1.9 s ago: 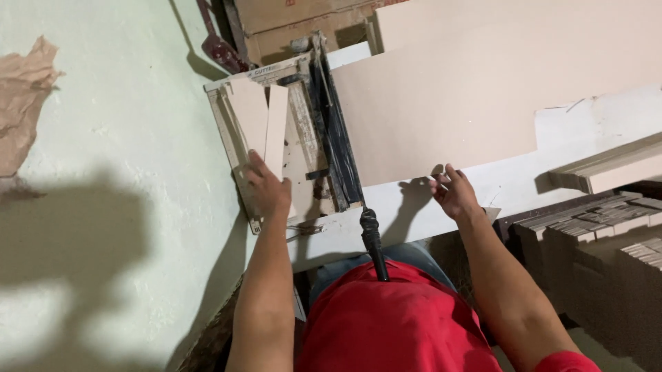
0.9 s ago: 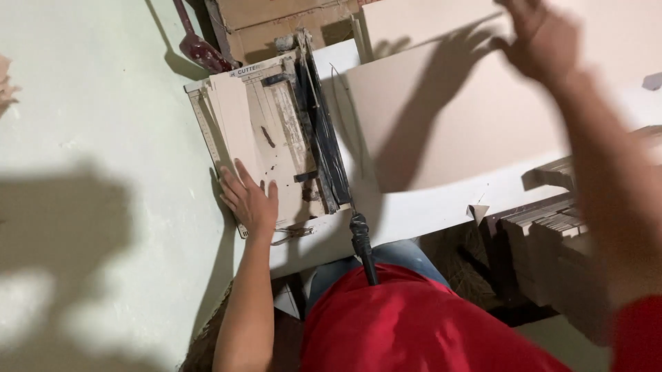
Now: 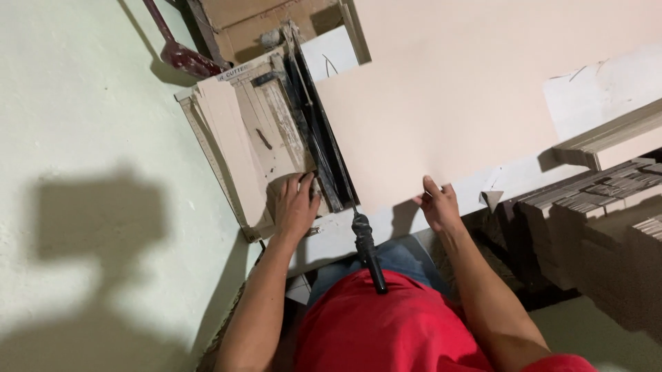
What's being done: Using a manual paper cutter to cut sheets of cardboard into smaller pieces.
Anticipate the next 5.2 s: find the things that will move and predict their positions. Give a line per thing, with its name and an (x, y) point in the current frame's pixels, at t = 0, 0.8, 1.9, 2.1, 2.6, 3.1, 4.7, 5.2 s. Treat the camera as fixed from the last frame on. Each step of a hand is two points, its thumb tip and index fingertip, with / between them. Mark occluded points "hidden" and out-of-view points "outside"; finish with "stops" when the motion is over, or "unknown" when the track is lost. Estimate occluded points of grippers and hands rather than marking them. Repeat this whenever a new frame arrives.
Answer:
large beige cardboard sheet: (434, 119) (420, 106) (412, 111) (412, 111) (416, 117) (405, 109) (408, 103) (408, 103)
narrow cardboard strip: hidden hidden (317, 120) (272, 140) (231, 135) (232, 136) stops
left hand: (318, 195)/(312, 175) (337, 175)/(315, 134) (345, 172)/(342, 166) (322, 202)/(325, 203) (284, 181)/(281, 168) (248, 153)/(208, 159) (334, 177)/(316, 131) (332, 163)/(315, 129)
right hand: (426, 178)/(430, 179) (397, 164)/(396, 165) (357, 240)/(372, 201) (384, 188)/(386, 192) (410, 174)/(414, 182) (388, 167)/(387, 168) (366, 233)/(367, 201) (355, 252)/(370, 202)

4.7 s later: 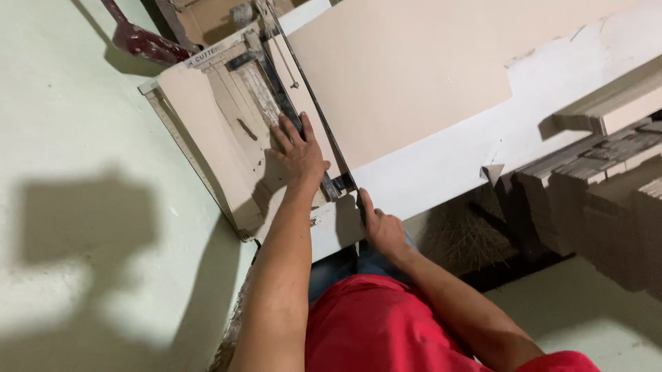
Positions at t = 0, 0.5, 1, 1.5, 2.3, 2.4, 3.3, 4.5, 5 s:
large beige cardboard sheet: (401, 81) (401, 81) (401, 81) (401, 81) (386, 85) (386, 85) (384, 83) (390, 80) (390, 80)
narrow cardboard strip: (304, 105) (305, 111) (293, 129) (290, 146) (212, 125) (212, 126) (207, 137) stops
narrow cardboard strip: hidden hidden hidden hidden hidden hidden hidden (308, 108) (320, 125)
left hand: (325, 165)/(300, 116) (322, 150)/(299, 114) (319, 199)/(320, 201) (315, 214)/(318, 215) (246, 194)/(253, 188) (256, 185)/(260, 173) (324, 165)/(298, 116) (325, 164)/(323, 133) (312, 188)/(312, 184)
right hand: (363, 222)/(362, 188) (356, 246)/(368, 190) (341, 156)/(331, 152) (372, 165)/(369, 163) (388, 150)/(387, 153) (388, 150)/(386, 153) (384, 154)/(385, 162) (352, 256)/(369, 197) (362, 180)/(370, 162)

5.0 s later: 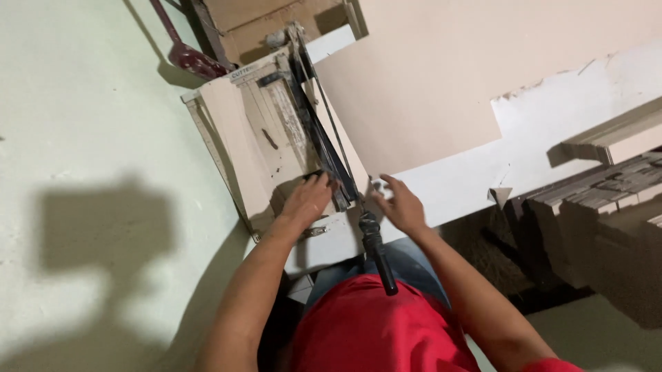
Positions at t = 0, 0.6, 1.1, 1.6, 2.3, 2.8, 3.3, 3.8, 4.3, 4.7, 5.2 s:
large beige cardboard sheet: (405, 101) (405, 101) (408, 109) (389, 107) (392, 103) (392, 103) (400, 122) (377, 106) (385, 100) (385, 100) (381, 120)
narrow cardboard strip: (339, 139) (309, 175) (236, 140) (237, 141) (237, 141) (237, 141) hidden hidden hidden hidden hidden
narrow cardboard strip: hidden hidden hidden hidden (324, 125) (320, 123) (242, 140) (240, 143) (240, 143) (240, 143) hidden
narrow cardboard strip: hidden hidden hidden hidden hidden hidden hidden hidden (325, 120) (322, 121) (242, 141)
left hand: (327, 197)/(328, 194) (303, 177)/(297, 162) (257, 160)/(210, 152) (312, 161)/(288, 133) (338, 174)/(319, 131) (342, 188)/(343, 179) (272, 194)/(275, 192) (342, 178)/(320, 130) (341, 178)/(320, 131) (346, 181)/(347, 170) (279, 194)/(278, 189)
right hand: (374, 193)/(383, 177) (351, 230)/(348, 227) (422, 163)/(427, 171) (395, 163)/(395, 170) (372, 238)/(370, 203) (387, 203)/(385, 192) (422, 169)/(424, 175) (393, 166)/(392, 183) (374, 236)/(371, 202) (385, 212)/(383, 194) (413, 172)/(411, 178)

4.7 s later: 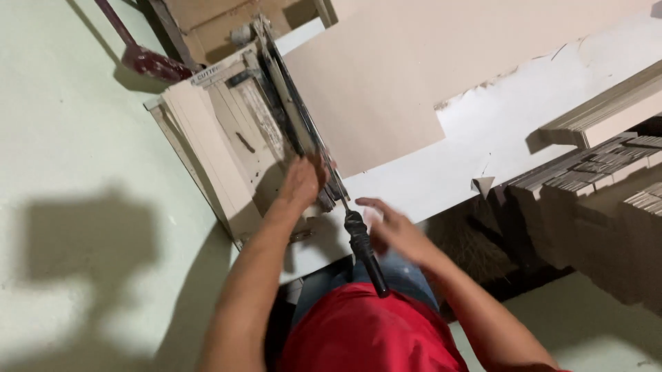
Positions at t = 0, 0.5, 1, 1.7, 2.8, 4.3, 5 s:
large beige cardboard sheet: (362, 95) (360, 114) (346, 99) (350, 93) (350, 93) (336, 107) (344, 98)
narrow cardboard strip: (298, 119) (213, 144) (210, 145) (210, 145) hidden hidden hidden
narrow cardboard strip: hidden hidden hidden (299, 117) (205, 137) (205, 144) (205, 144)
left hand: (327, 180)/(328, 169) (258, 199)/(257, 193) (325, 175)/(295, 127) (325, 171)/(310, 130) (267, 195)/(261, 190) (320, 176)/(298, 132) (326, 174)/(322, 136)
right hand: (370, 211)/(366, 192) (395, 166)/(394, 172) (374, 171)/(374, 179) (355, 244)/(366, 198) (345, 195)/(338, 178) (365, 187)/(364, 190) (340, 252)/(361, 200)

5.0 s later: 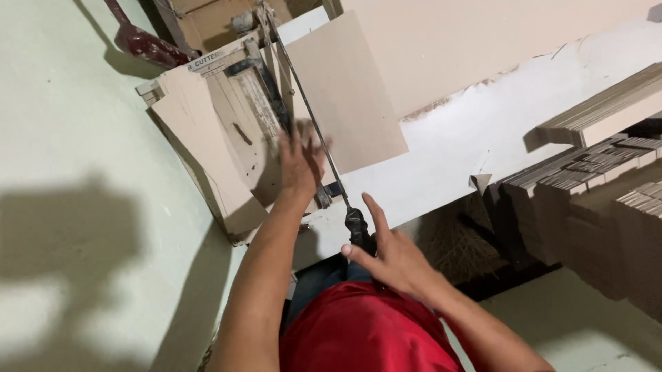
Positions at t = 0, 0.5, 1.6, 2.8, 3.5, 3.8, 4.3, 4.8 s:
large beige cardboard sheet: (346, 93) (343, 91) (331, 107) (335, 96) (319, 107) (321, 109) (329, 107) (333, 99)
narrow cardboard strip: (303, 114) (253, 148) (215, 134) hidden hidden hidden hidden hidden
narrow cardboard strip: hidden hidden hidden hidden hidden hidden (305, 117) (292, 139)
left hand: (326, 170)/(323, 132) (297, 219)/(300, 224) (318, 164)/(294, 122) (262, 195)/(256, 183) (303, 159)/(275, 121) (322, 171)/(296, 123) (322, 171)/(296, 122) (321, 204)/(326, 205)
right hand: (344, 249)/(364, 197) (383, 153)/(404, 126) (364, 216)/(369, 169) (380, 140)/(382, 127) (362, 149)/(364, 136) (363, 167)/(369, 142) (359, 231)/(358, 194) (353, 159)/(366, 139)

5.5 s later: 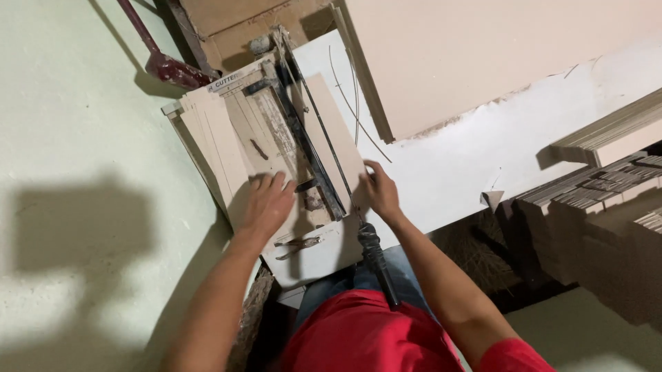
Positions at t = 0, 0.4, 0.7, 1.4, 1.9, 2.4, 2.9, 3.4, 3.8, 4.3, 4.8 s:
large beige cardboard sheet: (333, 143) (322, 127) (323, 127) (339, 125) (337, 126) (321, 135) (317, 131) (314, 130) (315, 127) (315, 129) (293, 149)
narrow cardboard strip: hidden hidden hidden (311, 140) (236, 149) (227, 141) (221, 151) stops
left hand: (294, 196)/(289, 188) (333, 184)/(311, 138) (332, 184)/(308, 140) (344, 204)/(339, 207) (269, 201)/(273, 199) (248, 168)/(207, 151) (322, 171)/(301, 129) (336, 183)/(312, 133) (333, 187)/(311, 139) (336, 186)/(311, 137) (335, 210)/(335, 211)
right hand: (360, 174)/(362, 162) (354, 163)/(355, 153) (350, 263)/(367, 213) (365, 201)/(371, 198) (364, 174)/(367, 164) (355, 181)/(348, 163) (352, 176)/(338, 158) (352, 176)/(340, 164) (365, 236)/(370, 196) (364, 254)/(375, 213) (385, 230)/(380, 208)

